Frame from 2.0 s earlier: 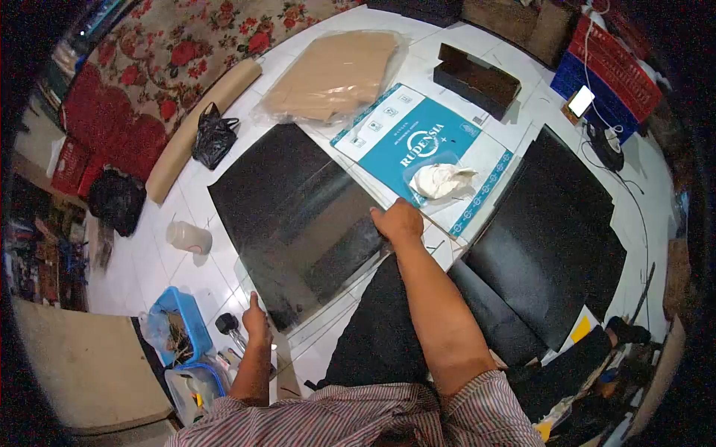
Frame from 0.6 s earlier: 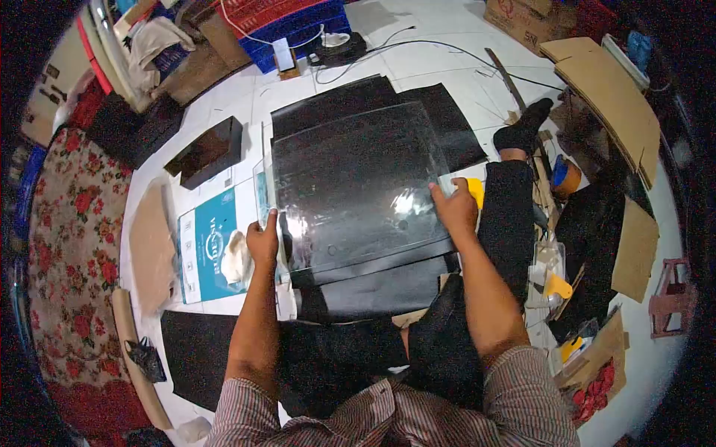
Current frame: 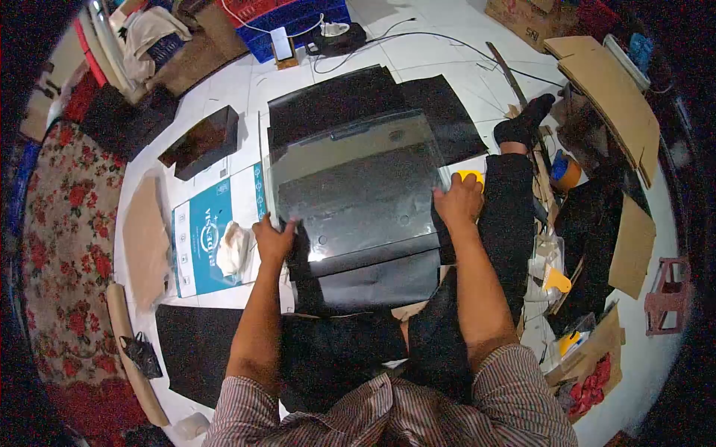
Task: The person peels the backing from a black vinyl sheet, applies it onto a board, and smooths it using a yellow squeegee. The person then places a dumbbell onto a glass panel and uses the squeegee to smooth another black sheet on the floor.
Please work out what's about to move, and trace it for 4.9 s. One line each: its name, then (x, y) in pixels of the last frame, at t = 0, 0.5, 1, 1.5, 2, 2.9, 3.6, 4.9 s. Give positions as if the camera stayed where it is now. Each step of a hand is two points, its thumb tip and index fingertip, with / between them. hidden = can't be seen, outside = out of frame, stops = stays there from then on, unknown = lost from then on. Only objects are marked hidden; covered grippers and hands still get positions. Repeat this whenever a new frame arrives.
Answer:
black and chrome dumbbell: outside outside outside outside outside (218, 376) (335, 216) (339, 191)
left hand: (293, 221)/(265, 213) (298, 308)/(276, 288) (276, 356)/(258, 341) (283, 436)/(260, 442) (281, 444)/outside (232, 375)/(231, 384) (341, 227)/(324, 219) (227, 365)/(220, 367)
right hand: (435, 190)/(455, 182) (398, 219)/(407, 190) (398, 245)/(404, 207) (402, 238)/(414, 193) (408, 235)/(416, 195) (426, 249)/(425, 213) (431, 236)/(433, 209) (420, 235)/(420, 196)

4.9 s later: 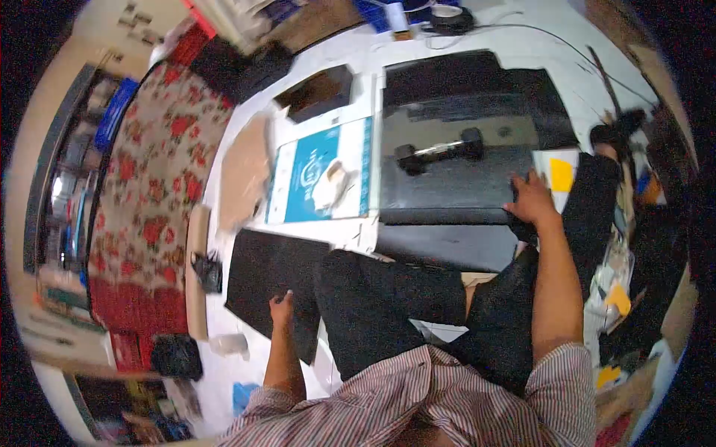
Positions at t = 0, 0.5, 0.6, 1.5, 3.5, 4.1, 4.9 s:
black vinyl-covered board: (274, 279) (272, 290) (279, 288) (218, 313) (306, 134) (284, 172) (252, 246)
left hand: (290, 293)/(281, 294) (293, 331)/(291, 347) (293, 333)/(294, 345) (191, 337)/(190, 335) unknown
right hand: (506, 209)/(512, 172) (504, 205)/(513, 173) (504, 207)/(512, 174) (506, 210)/(513, 174) (566, 194)/(572, 188) (547, 217)/(559, 210) unknown

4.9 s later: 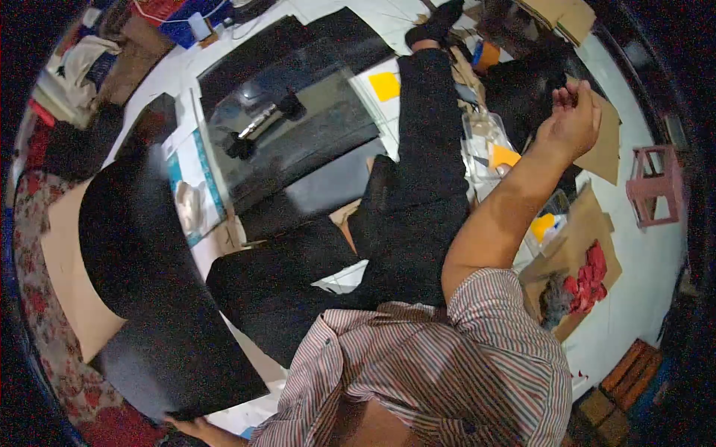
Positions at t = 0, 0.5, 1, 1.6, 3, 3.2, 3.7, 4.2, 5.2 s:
black vinyl-covered board: (157, 302) (194, 333) (219, 330) (224, 336) (221, 330) stops
yellow squeegee: (385, 86) (385, 86) (385, 86) (392, 79) (181, 318) (198, 362) (226, 362) (211, 357) (239, 370)
left hand: (173, 416)/(164, 406) (226, 387)/(220, 380) (263, 384)/(264, 379) (287, 375)/(299, 375) (259, 386)/(253, 393) stops
right hand: (582, 83)/(579, 86) (509, 129)/(510, 128) (391, 86)/(390, 77) (395, 85)/(409, 76) (197, 288)/(193, 282) (210, 337)/(206, 336) (246, 347)/(236, 349) (227, 346)/(220, 345) (258, 354)/(253, 356)

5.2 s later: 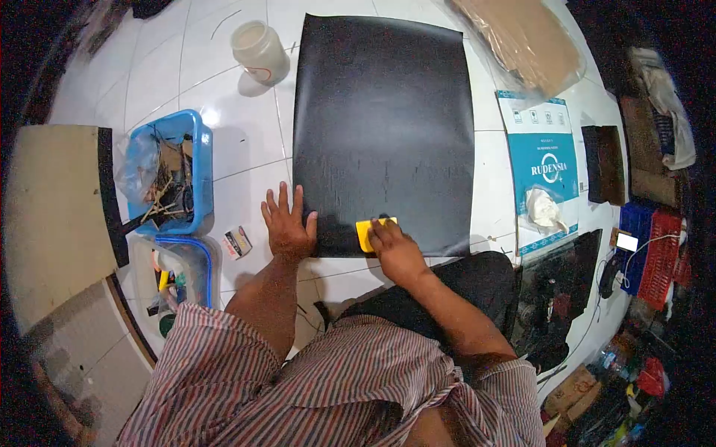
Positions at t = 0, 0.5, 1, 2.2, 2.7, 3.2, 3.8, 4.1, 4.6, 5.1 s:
yellow squeegee: (374, 232) (359, 167) (358, 172) (330, 189) (329, 197) (337, 230) (368, 231) (364, 231) (340, 209) (341, 211)
right hand: (381, 251)/(372, 231) (362, 186)/(358, 166) (361, 192)/(355, 170) (328, 205)/(323, 183) (326, 213)/(322, 191) (342, 247)/(333, 227) (372, 247)/(363, 226) (368, 246)/(359, 225) (342, 228)/(334, 206) (345, 231)/(337, 208)

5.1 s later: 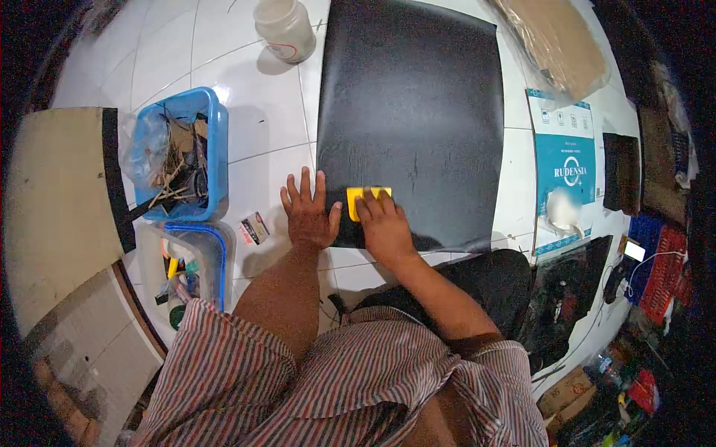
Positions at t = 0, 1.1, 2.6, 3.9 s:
yellow squeegee: (367, 201) (449, 167) (473, 201) (453, 192)
right hand: (370, 222)/(363, 198) (448, 184)/(445, 164) (475, 218)/(471, 195) (455, 211)/(453, 186)

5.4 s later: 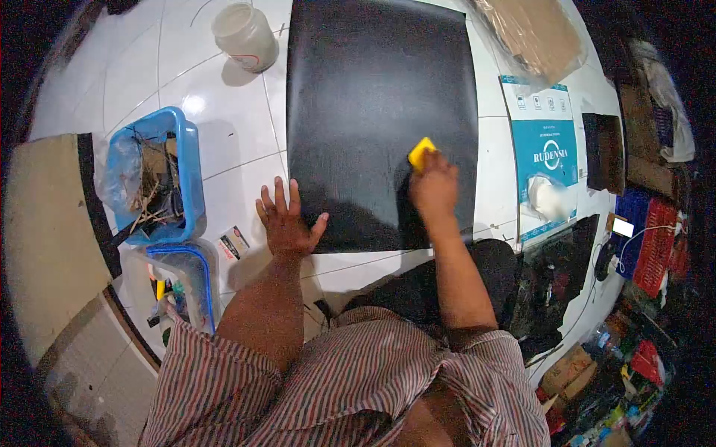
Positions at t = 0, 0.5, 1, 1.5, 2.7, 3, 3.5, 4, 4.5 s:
yellow squeegee: (423, 154) (297, 153) (320, 189) (337, 243) (397, 159) (390, 215) (442, 211) (410, 229) (436, 221)
right hand: (416, 173)/(427, 152) (303, 172)/(296, 153) (326, 206)/(315, 188) (344, 261)/(333, 243) (401, 178)/(395, 157) (397, 230)/(387, 212) (437, 231)/(439, 213) (407, 247)/(420, 228) (430, 235)/(440, 222)

